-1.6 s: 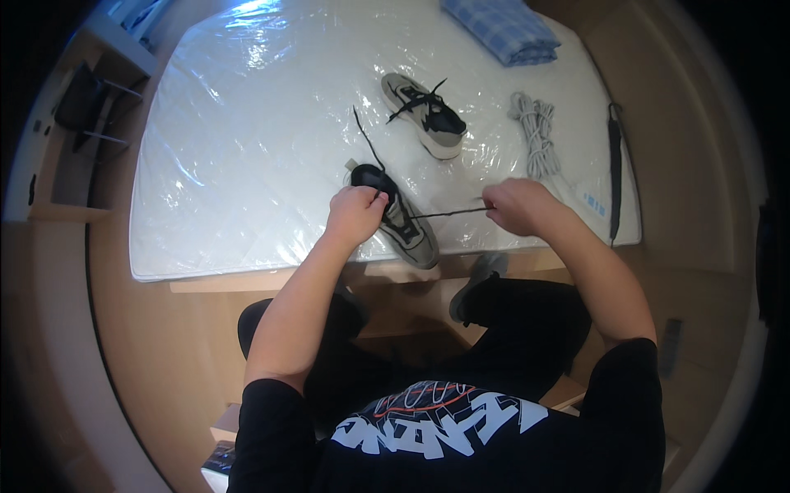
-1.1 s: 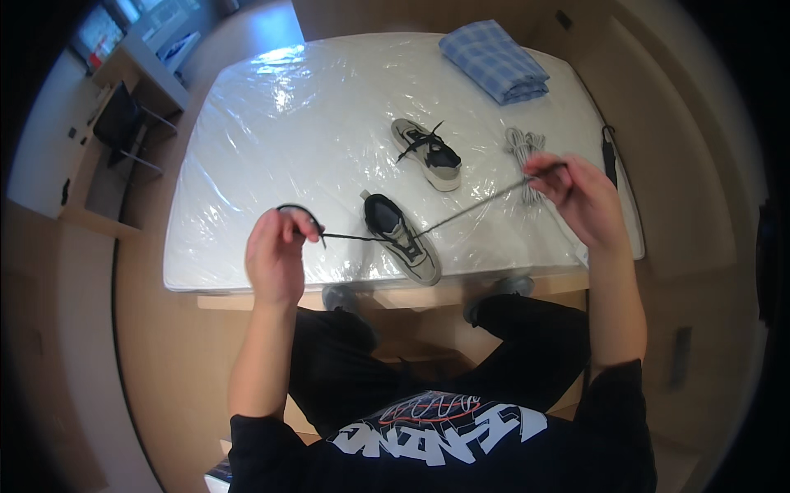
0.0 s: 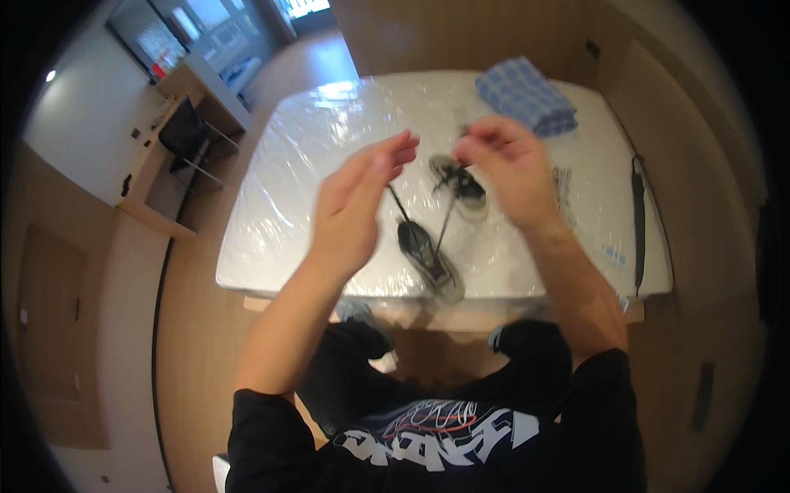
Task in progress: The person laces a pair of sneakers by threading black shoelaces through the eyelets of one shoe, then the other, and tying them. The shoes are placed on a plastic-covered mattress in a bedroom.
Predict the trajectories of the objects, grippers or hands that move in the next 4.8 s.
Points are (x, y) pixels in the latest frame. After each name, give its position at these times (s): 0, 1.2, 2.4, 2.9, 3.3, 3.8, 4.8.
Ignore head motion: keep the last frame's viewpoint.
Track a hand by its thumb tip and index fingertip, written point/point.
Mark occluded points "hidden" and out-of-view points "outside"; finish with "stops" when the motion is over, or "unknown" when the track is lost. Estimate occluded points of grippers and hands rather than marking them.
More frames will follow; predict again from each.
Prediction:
grey and black sneaker: (430, 260) (423, 264) (432, 251) (427, 267) (436, 214) (446, 210) (438, 249)
black shoelace: (433, 253) (431, 279) (431, 258) (430, 253) (433, 236) (445, 227) (438, 263)
left hand: (382, 155)/(404, 134) (422, 273)/(418, 250) (417, 309)/(421, 291) (433, 270)/(419, 269) (413, 219)/(415, 220) (419, 220)/(434, 217) (408, 259)/(408, 258)
right hand: (464, 146)/(462, 134) (434, 269)/(434, 270) (408, 267)/(403, 284) (403, 283)/(415, 297) (461, 319)/(467, 315) (440, 248)/(446, 244) (436, 280)/(440, 286)

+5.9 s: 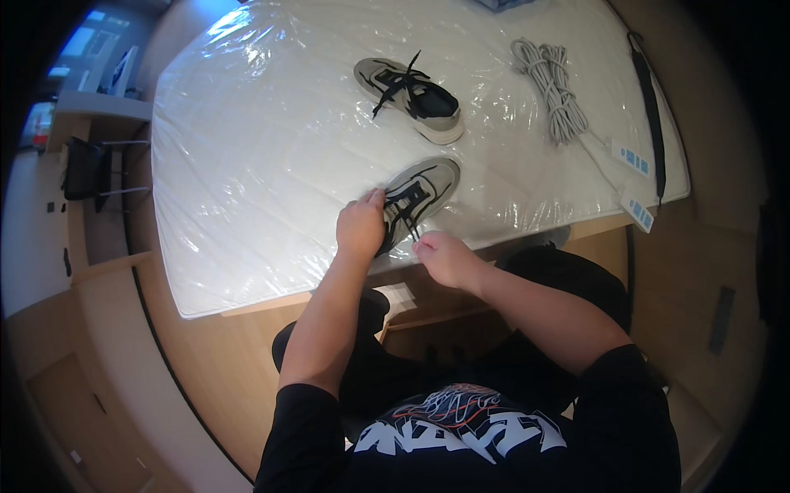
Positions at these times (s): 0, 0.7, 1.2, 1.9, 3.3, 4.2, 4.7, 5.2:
grey and black sneaker: (410, 203) (406, 204) (405, 205) (403, 218) (411, 205) stops
black shoelace: (409, 218) (403, 224) (418, 220) (420, 218) (429, 198) (420, 200) (427, 197) (428, 198)
left hand: (375, 213)/(380, 191) (398, 226)/(397, 216) (403, 223)/(390, 227) (414, 231)/(395, 228) (392, 225)/(391, 226) (405, 230)/(397, 220) (407, 232)/(403, 222) (406, 230)/(405, 222)
right hand: (414, 246)/(418, 254) (423, 272)/(423, 276) (421, 221)/(420, 219) (412, 180)/(413, 174) (659, 206)/(623, 201) (426, 234)/(430, 231) (421, 217)/(425, 221) (419, 225)/(424, 230)

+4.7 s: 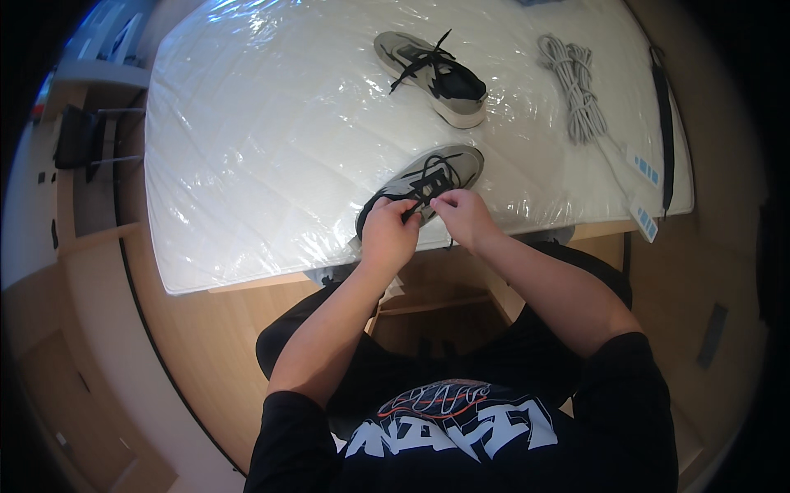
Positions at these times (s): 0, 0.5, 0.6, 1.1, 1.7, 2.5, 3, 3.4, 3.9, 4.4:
grey and black sneaker: (422, 187) (423, 188) (422, 187) (422, 187) (421, 187) (411, 203) (427, 195) (424, 192) (416, 199) (421, 205)
black shoelace: (432, 182) (432, 183) (432, 183) (430, 186) (430, 184) (437, 199) (408, 199) (425, 189) (403, 183) (395, 185)
left hand: (416, 216)/(412, 205) (415, 214)/(414, 205) (414, 213)/(415, 209) (427, 220)/(416, 208) (425, 218)/(413, 213) (425, 226)/(420, 224) (427, 225)/(417, 221) (431, 205)/(401, 202) (429, 219)/(397, 215) (425, 220)/(402, 208)
right hand: (431, 201)/(434, 207) (428, 210)/(431, 216) (427, 211)/(431, 216) (433, 218)/(430, 213) (432, 214)/(430, 199) (416, 141)/(415, 146) unknown

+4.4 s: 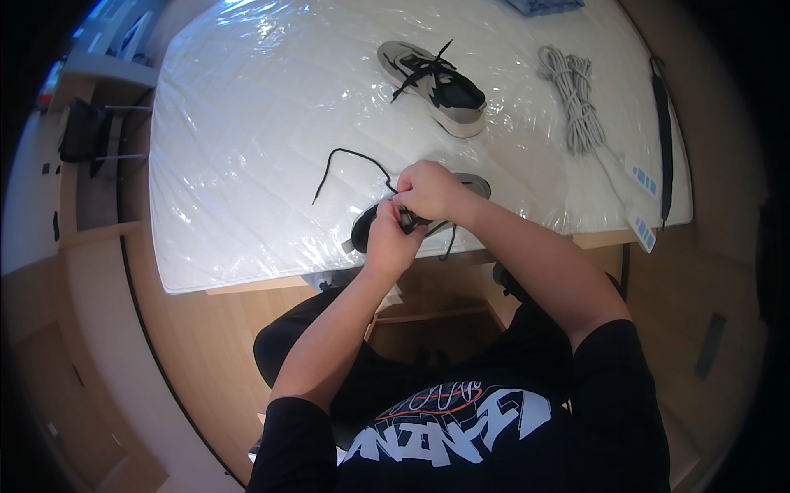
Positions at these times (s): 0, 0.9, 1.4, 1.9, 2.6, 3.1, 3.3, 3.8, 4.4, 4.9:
grey and black sneaker: (420, 212) (429, 222) (429, 222) (434, 222) (434, 222) (433, 229) stops
black shoelace: (395, 191) (440, 203) (550, 220) (513, 225) (438, 230) stops
left hand: (424, 227)/(401, 215) (435, 233)/(408, 217) (424, 227)/(408, 208) (394, 205)/(386, 191) (401, 247)/(419, 233) (419, 209)/(426, 202) (418, 216)/(424, 209) (423, 204)/(422, 201) (424, 215)/(426, 207) (425, 211)/(427, 206)
right hand: (401, 203)/(404, 199) (442, 124)/(432, 140) unknown

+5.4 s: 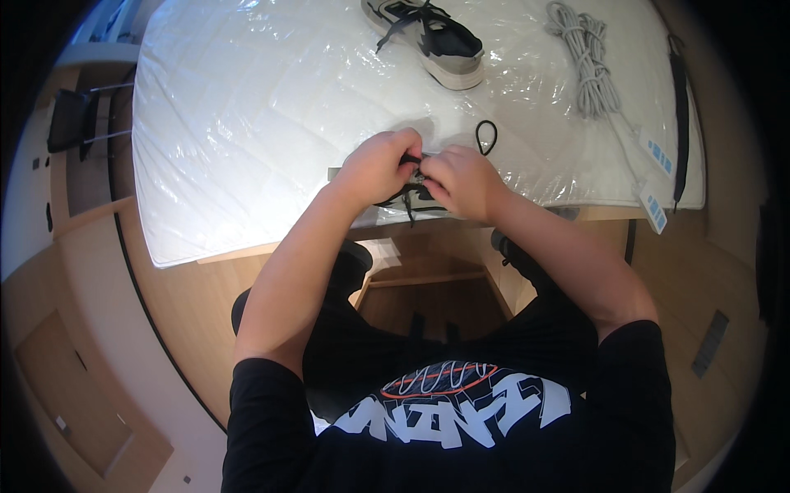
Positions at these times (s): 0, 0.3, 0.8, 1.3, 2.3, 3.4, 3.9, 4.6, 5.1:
grey and black sneaker: (417, 186) (409, 180) (427, 185) (422, 121) (398, 73) (404, 95) (407, 91) (404, 111) (398, 96)
black shoelace: (417, 191) (406, 189) (427, 212) (408, 158) (383, 121) (407, 122) (405, 128) (390, 136) (379, 136)
left hand: (410, 167)/(412, 154) (380, 153)/(387, 139) (402, 161)/(400, 176) (377, 123)/(388, 123) (339, 114)/(361, 109) (398, 162)/(397, 113) (391, 160)/(394, 112) (372, 135)/(379, 138) (356, 126)/(365, 125)
right hand: (434, 182)/(425, 169) (428, 183)/(422, 177) (388, 450)/(378, 445) (447, 360)/(451, 347) (430, 169)/(431, 162) (431, 123)/(432, 124) (426, 150)/(435, 135) (410, 171)/(409, 158) (420, 193)/(422, 179)

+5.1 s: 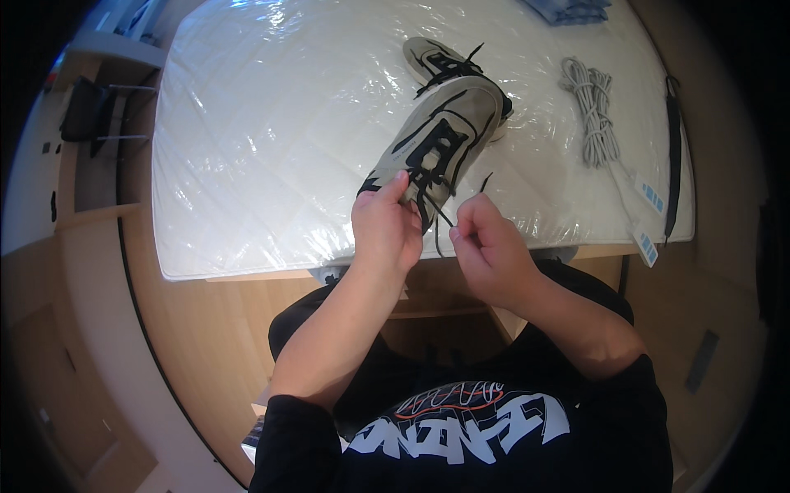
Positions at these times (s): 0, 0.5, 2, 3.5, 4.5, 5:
grey and black sneaker: (437, 145) (413, 128) (436, 144) (428, 143) (448, 183) (468, 180)
black shoelace: (428, 182) (425, 162) (433, 199) (437, 188) (453, 216) (470, 200)
left hand: (402, 170)/(409, 170) (403, 187)/(405, 156) (410, 223)/(426, 167) (405, 227)/(423, 172) (397, 209)/(408, 210) (405, 205)/(435, 206)
right hand: (459, 234)/(463, 223) (595, 207)/(568, 205) (467, 225)/(469, 206) (444, 233)/(447, 211) (535, 212)/(530, 179) (487, 230)/(488, 215)

